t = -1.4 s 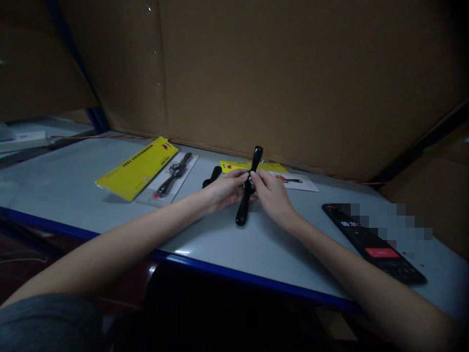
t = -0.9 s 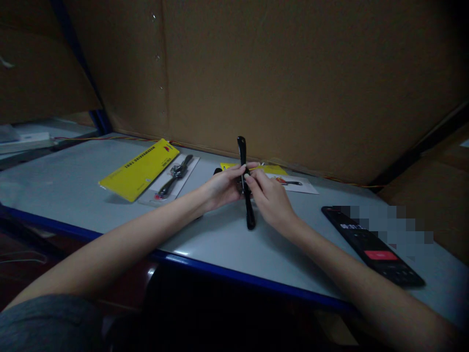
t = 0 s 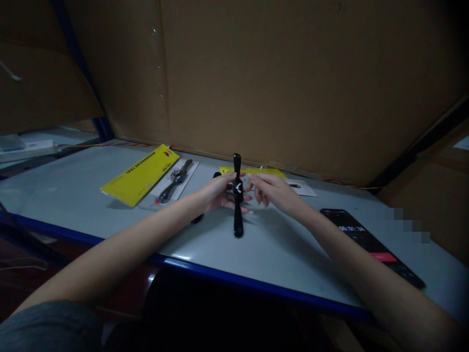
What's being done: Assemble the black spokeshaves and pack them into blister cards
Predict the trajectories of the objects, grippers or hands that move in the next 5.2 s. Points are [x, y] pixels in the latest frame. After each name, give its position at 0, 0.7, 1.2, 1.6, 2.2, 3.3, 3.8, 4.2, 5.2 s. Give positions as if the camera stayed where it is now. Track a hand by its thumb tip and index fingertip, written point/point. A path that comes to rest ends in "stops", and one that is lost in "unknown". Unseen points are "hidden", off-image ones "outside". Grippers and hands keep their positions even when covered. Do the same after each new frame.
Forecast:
black spokeshave: [238, 192] [232, 198] [237, 196] [241, 187] [258, 170] [225, 177] [219, 173] [218, 173] [227, 193]
clear plastic blister shell: hidden [279, 170] [283, 142] [242, 188] [261, 162] [225, 174] [218, 172] [217, 172] [225, 195]
yellow and white backing card: [291, 186] [291, 186] [291, 186] [291, 186] [291, 186] [291, 186] [276, 185] [281, 189] [351, 112]
left hand: [240, 175]/[246, 174] [240, 184]/[245, 192] [237, 169]/[250, 187] [244, 177]/[251, 175] [259, 189]/[267, 154] [233, 173]/[231, 166] [224, 168]/[222, 165] [224, 169]/[220, 164] [238, 186]/[237, 184]
right hand: [251, 177]/[250, 190] [293, 176]/[291, 164] [307, 150]/[295, 137] [264, 201]/[247, 187] [246, 206]/[244, 179] [275, 173]/[271, 161] [276, 189]/[276, 181] [284, 195]/[286, 182] [314, 151]/[318, 140]

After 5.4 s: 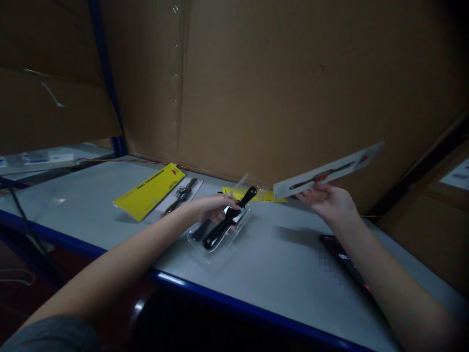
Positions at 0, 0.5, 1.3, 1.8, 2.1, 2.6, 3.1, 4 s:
black spokeshave: [231, 216] [234, 226] [239, 231] [240, 230] [234, 232] [216, 247] hidden hidden
clear plastic blister shell: [229, 218] [231, 229] [235, 234] [235, 233] [225, 239] [210, 254] hidden hidden
yellow and white backing card: [328, 172] [332, 174] [331, 179] [323, 180] [290, 192] [256, 210] [234, 220] [243, 201]
left hand: [242, 210]/[241, 207] [247, 229]/[247, 221] [244, 238]/[248, 226] [244, 239]/[250, 225] [250, 225]/[254, 219] [246, 225]/[254, 217] [250, 215]/[252, 211] [241, 183]/[248, 182]
right hand: [314, 183]/[313, 180] [335, 172]/[308, 167] [324, 175]/[320, 174] [318, 176]/[312, 175] [277, 188]/[272, 184] [296, 185]/[293, 179] [262, 199]/[273, 184] [245, 223]/[236, 218]

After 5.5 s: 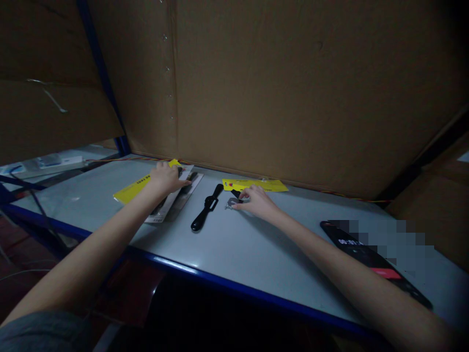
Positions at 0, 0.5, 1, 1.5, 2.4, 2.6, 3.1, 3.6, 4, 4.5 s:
black spokeshave: [164, 198] [169, 188] stops
clear plastic blister shell: [166, 200] [168, 191] stops
black spokeshave: [210, 204] [210, 205] [214, 188] [243, 210] [246, 224] [247, 224] [247, 223] [247, 221] [243, 213] [222, 188]
grey metal blade: [234, 202] [242, 205] [256, 200] [255, 201] [246, 217] [244, 219] [244, 217] [245, 215] [241, 212] hidden
left hand: [192, 182]/[174, 171] [219, 207]/[206, 203] [218, 184]/[217, 184] [256, 190]/[260, 208] [259, 198]/[265, 223] [260, 202]/[266, 221] [256, 208]/[265, 219] [259, 200]/[267, 214] [250, 214]/[256, 208] [227, 185]/[228, 180]
right hand: [233, 206]/[240, 199] [241, 213]/[244, 198] [254, 208]/[255, 197] [257, 198]/[256, 195] [247, 211]/[245, 214] [244, 213]/[242, 211] [246, 210]/[251, 210] [249, 204]/[252, 206] [264, 189]/[260, 187] [243, 193]/[246, 191]

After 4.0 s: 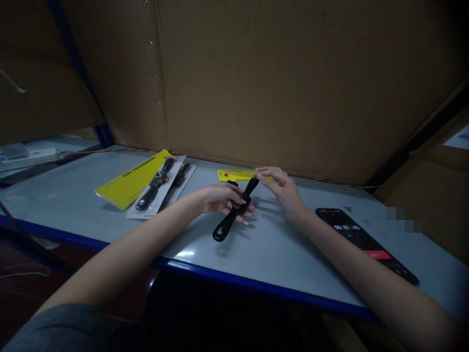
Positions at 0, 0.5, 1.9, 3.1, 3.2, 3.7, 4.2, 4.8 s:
black spokeshave: [240, 204] [216, 179] [232, 210] [219, 182] [217, 179] [221, 182] [224, 188] [233, 200]
small black cap iron: [233, 183] [233, 183] [235, 202] [222, 181] [219, 177] [222, 180] [226, 186] [234, 199]
silver thumb screw: [225, 198] [225, 198] [225, 198] [225, 198] [227, 200] [235, 196] [241, 187] [234, 193]
left hand: [247, 205]/[253, 199] [221, 176]/[223, 170] [245, 175]/[254, 213] [224, 177]/[229, 176] [220, 172]/[226, 174] [223, 176]/[231, 178] [226, 180]/[235, 184] [238, 188]/[247, 193]
right hand: [261, 179]/[256, 177] [237, 184]/[241, 182] [246, 199]/[243, 208] [239, 195]/[239, 193] [230, 201]/[230, 197] [235, 201]/[228, 192] [242, 187]/[238, 183] [239, 195]/[234, 192]

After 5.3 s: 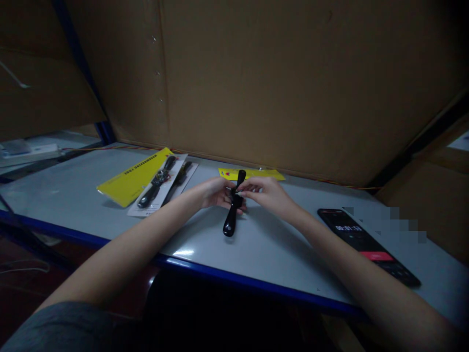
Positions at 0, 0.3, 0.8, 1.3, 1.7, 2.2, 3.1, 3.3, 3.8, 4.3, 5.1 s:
left hand: [238, 188]/[246, 194] [238, 188]/[248, 192] [235, 187]/[245, 186] [237, 188]/[247, 188] [238, 190]/[247, 186] [239, 190]/[249, 187] [241, 188]/[248, 186] [238, 187]/[246, 185] [240, 188]/[248, 187] [238, 186]/[245, 184] [239, 186]/[243, 183]
right hand: [242, 193]/[238, 193] [242, 192]/[240, 189] [240, 190]/[235, 185] [242, 193]/[240, 192] [241, 186]/[240, 186] [242, 189]/[246, 193] [241, 185]/[243, 183] [242, 187]/[240, 187] [244, 184]/[243, 193] [245, 186]/[245, 191] [241, 188]/[241, 193]

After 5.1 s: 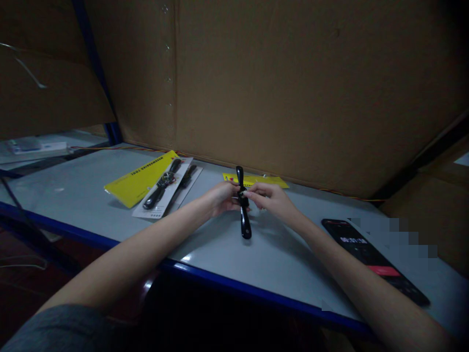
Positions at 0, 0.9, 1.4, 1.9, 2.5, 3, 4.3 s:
left hand: [244, 191]/[248, 188] [246, 191]/[250, 186] [243, 190]/[245, 183] [245, 190]/[247, 183] [244, 189]/[245, 182] [240, 187]/[243, 183] [248, 204]/[248, 182]

